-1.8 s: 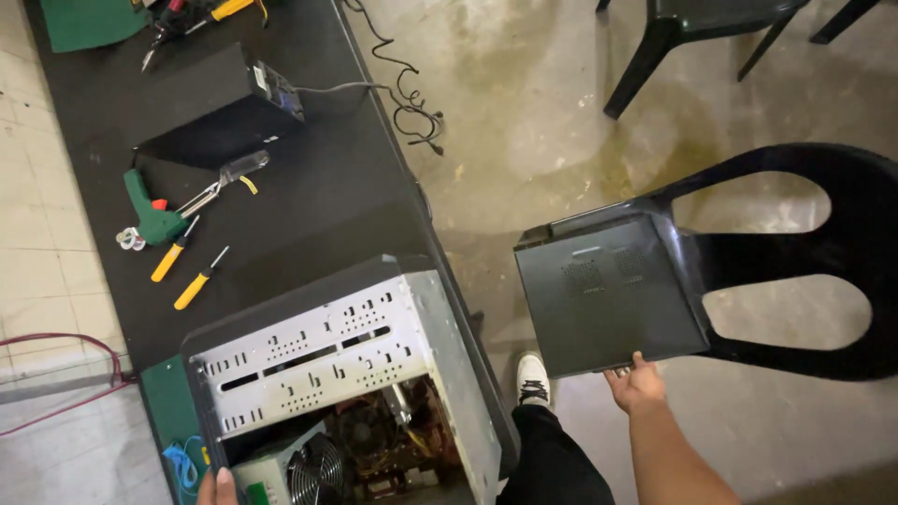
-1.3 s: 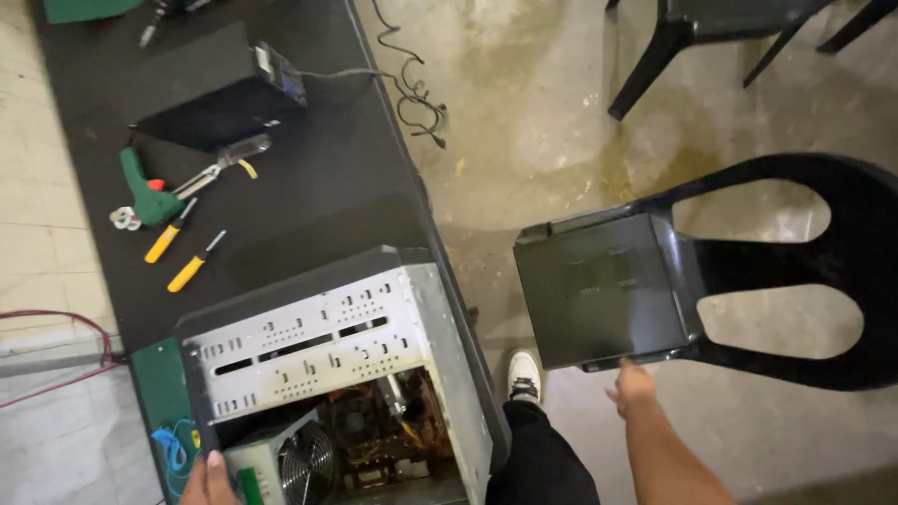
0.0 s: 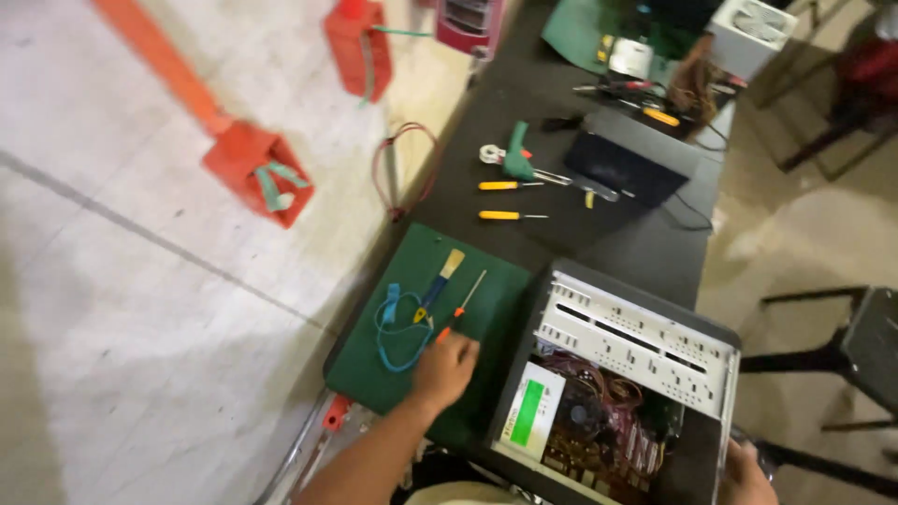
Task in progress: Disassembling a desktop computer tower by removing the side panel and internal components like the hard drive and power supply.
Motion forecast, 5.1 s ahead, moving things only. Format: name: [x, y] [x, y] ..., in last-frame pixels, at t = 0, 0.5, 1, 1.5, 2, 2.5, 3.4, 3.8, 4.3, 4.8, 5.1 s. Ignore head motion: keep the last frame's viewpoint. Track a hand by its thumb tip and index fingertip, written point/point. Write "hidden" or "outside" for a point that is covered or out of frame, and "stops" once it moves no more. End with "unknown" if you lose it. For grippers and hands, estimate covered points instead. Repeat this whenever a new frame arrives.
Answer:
orange and black screwdriver: [457, 313] [457, 313] [464, 301] [469, 328] [452, 337] [523, 331] [464, 339] [464, 324] stops
left hand: [474, 339]/[475, 341] [457, 318]/[452, 303] [461, 308]/[453, 304] [463, 331]/[454, 326] [449, 341]/[439, 332] [521, 344]/[509, 328] [469, 341]/[458, 340] [491, 302]/[479, 297] [656, 403]/[680, 410] stops

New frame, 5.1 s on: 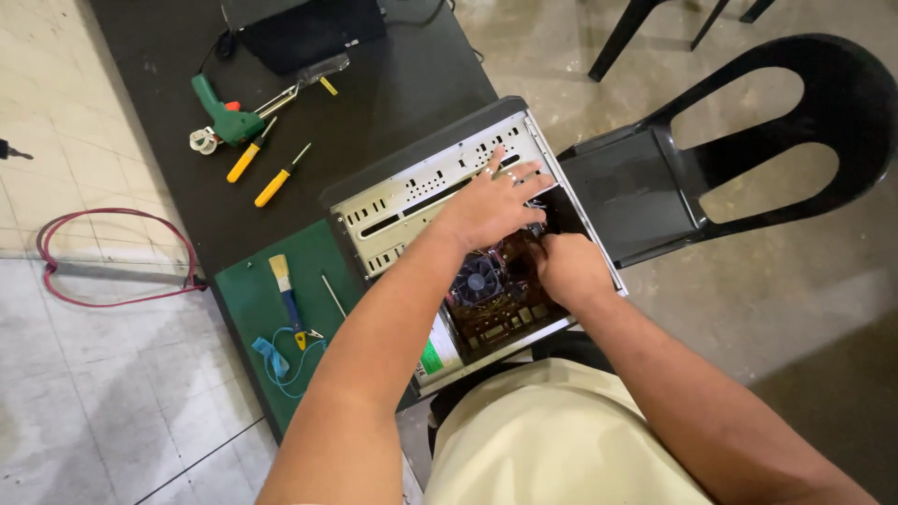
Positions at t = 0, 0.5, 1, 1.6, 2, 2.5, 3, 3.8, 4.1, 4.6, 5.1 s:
left hand: [525, 224]/[539, 216] [520, 227]/[545, 213] [381, 346]/[386, 335] [405, 347]/[391, 331] [400, 349]/[392, 336] [406, 343]/[392, 332] [408, 339]/[392, 330] [400, 341]/[381, 328] [396, 344]/[377, 330] [392, 342]/[373, 327] [386, 346]/[370, 329]
right hand: [537, 249]/[547, 260] [535, 269]/[544, 264] [527, 296]/[537, 289] [476, 316]/[487, 319] [479, 317]/[489, 320] [476, 320]/[486, 324] [476, 320]/[485, 323] [476, 326]/[486, 325] [472, 326]/[484, 322] [471, 329]/[484, 324] [478, 329]/[490, 323]

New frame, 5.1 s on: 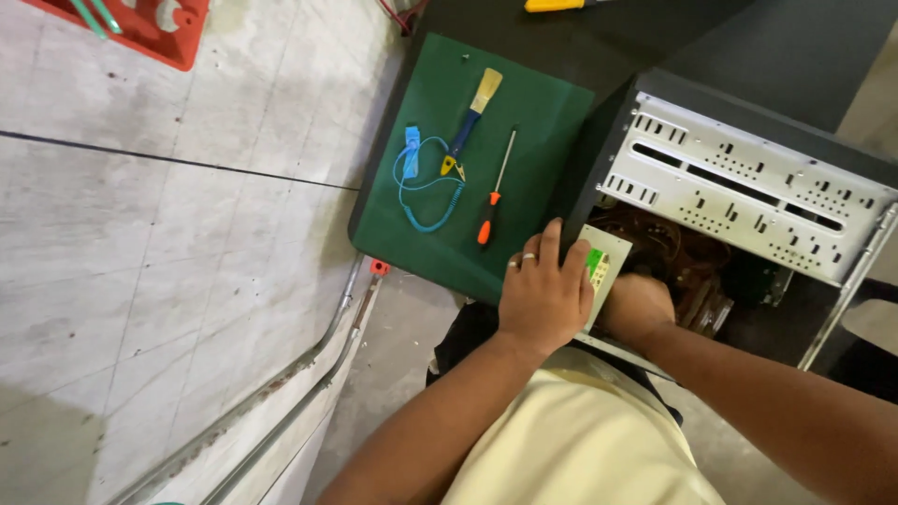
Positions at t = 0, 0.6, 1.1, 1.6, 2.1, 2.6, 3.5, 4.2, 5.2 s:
orange and black screwdriver: [494, 198] [494, 198] [483, 195] [696, 292] outside outside outside outside outside
left hand: [581, 266]/[583, 239] [555, 248]/[551, 233] [490, 215]/[485, 207] [729, 324]/[715, 300] [790, 293]/[794, 283] [800, 272]/[807, 257] [797, 266]/[799, 253] [796, 254]/[809, 260] [803, 261]/[801, 256]
right hand: [602, 307]/[613, 312] [616, 306]/[620, 293] [721, 352]/[706, 339] [766, 425]/[784, 362] outside outside outside outside outside

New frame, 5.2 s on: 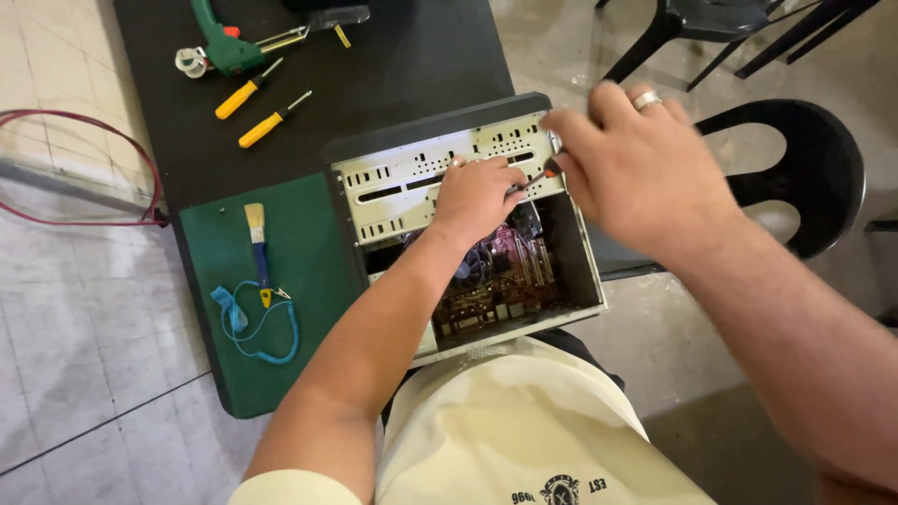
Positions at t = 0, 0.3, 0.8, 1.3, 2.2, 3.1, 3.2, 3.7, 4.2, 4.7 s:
orange and black screwdriver: [551, 167] [563, 176] [564, 160] [590, 164] [628, 223] [581, 230] [577, 230] hidden hidden hidden
left hand: [525, 192]/[525, 189] [526, 192]/[527, 188] [522, 194]/[523, 186] [518, 189]/[524, 191] [516, 197]/[507, 186] [519, 197]/[507, 194] [515, 192]/[504, 186] [266, 252]/[269, 253] [274, 204]/[270, 205] [291, 203]/[288, 198]
right hand: [570, 153]/[564, 126] [576, 131]/[552, 125] [577, 171]/[560, 159] [636, 94]/[596, 135] [620, 208]/[614, 228] [574, 227]/[573, 239] [567, 226]/[567, 233] [560, 242]/[568, 255] [576, 252]/[578, 268] [572, 259]/[569, 276]

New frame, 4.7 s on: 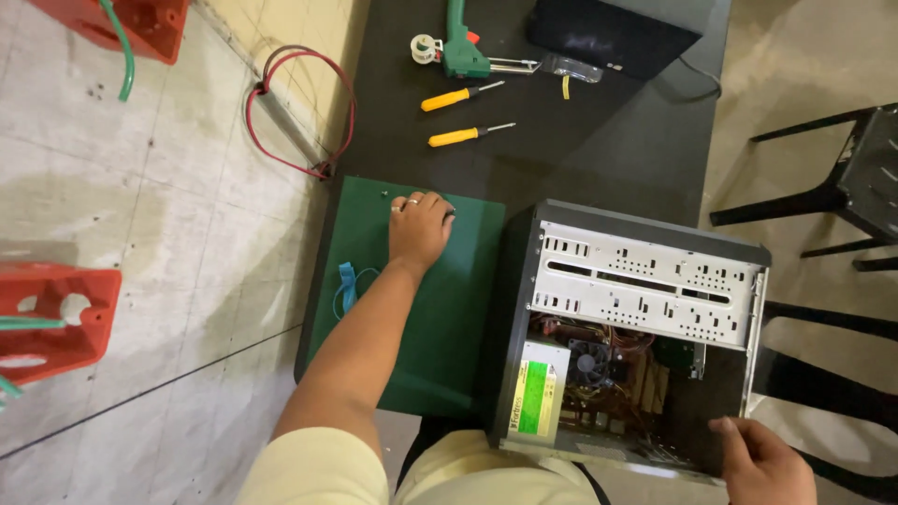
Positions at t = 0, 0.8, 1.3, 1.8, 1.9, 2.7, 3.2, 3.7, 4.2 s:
orange and black screwdriver: hidden hidden hidden outside outside outside [640, 429] [510, 305] [517, 281]
silver hard drive: [685, 359] [676, 350] [673, 375] [682, 397] [690, 400] outside outside [575, 380] [779, 436]
left hand: [449, 218]/[448, 212] [469, 297]/[478, 287] [489, 299]/[501, 291] [533, 317]/[550, 315] [562, 335]/[574, 329] [611, 487]/[654, 457] [612, 482]/[634, 463] [529, 373]/[539, 352] [538, 316]/[553, 312]
right hand: [726, 424]/[710, 435] [683, 354]/[694, 362] [671, 399]/[688, 411] [693, 429]/[713, 452] [706, 435]/[731, 456] outside/[887, 472] [763, 338]/[707, 367] [614, 424]/[605, 402] [841, 455]/[821, 408]

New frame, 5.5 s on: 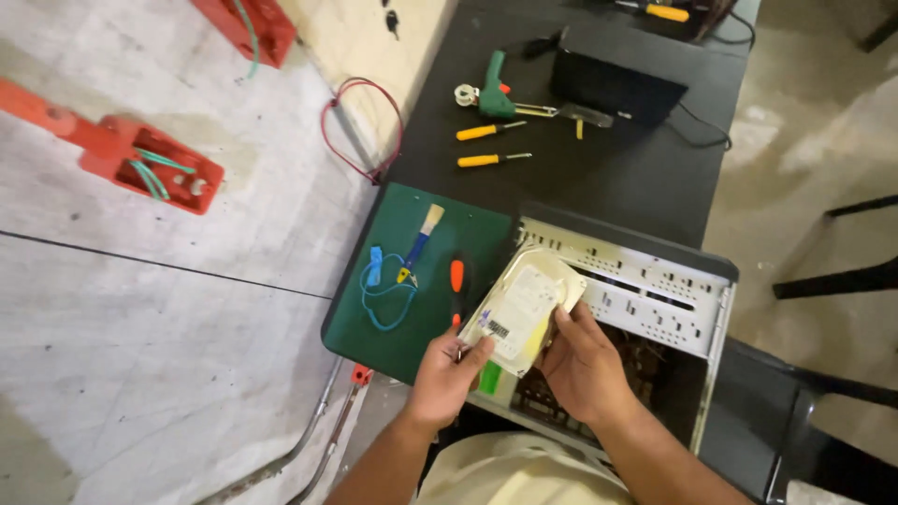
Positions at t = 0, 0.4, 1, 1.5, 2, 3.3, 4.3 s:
orange and black screwdriver: [457, 297] [387, 257] [432, 271] [416, 274] [426, 272] [617, 349] hidden
silver hard drive: [522, 309] [433, 254] [460, 260] [459, 263] [468, 254] stops
blue-handled paintbrush: [420, 243] [420, 243] [420, 243] [420, 243] [420, 243] [420, 243] [542, 177]
left hand: [489, 339]/[488, 341] [416, 273]/[426, 275] [451, 272]/[459, 276] [453, 287]/[435, 269] [472, 307]/[432, 267] [446, 256]/[452, 252] [545, 183]/[543, 178]
right hand: [560, 310]/[548, 280] [545, 309]/[522, 295] [678, 383]/[655, 381] [646, 382]/[626, 379] [647, 388]/[628, 383] [638, 330]/[617, 339] unknown

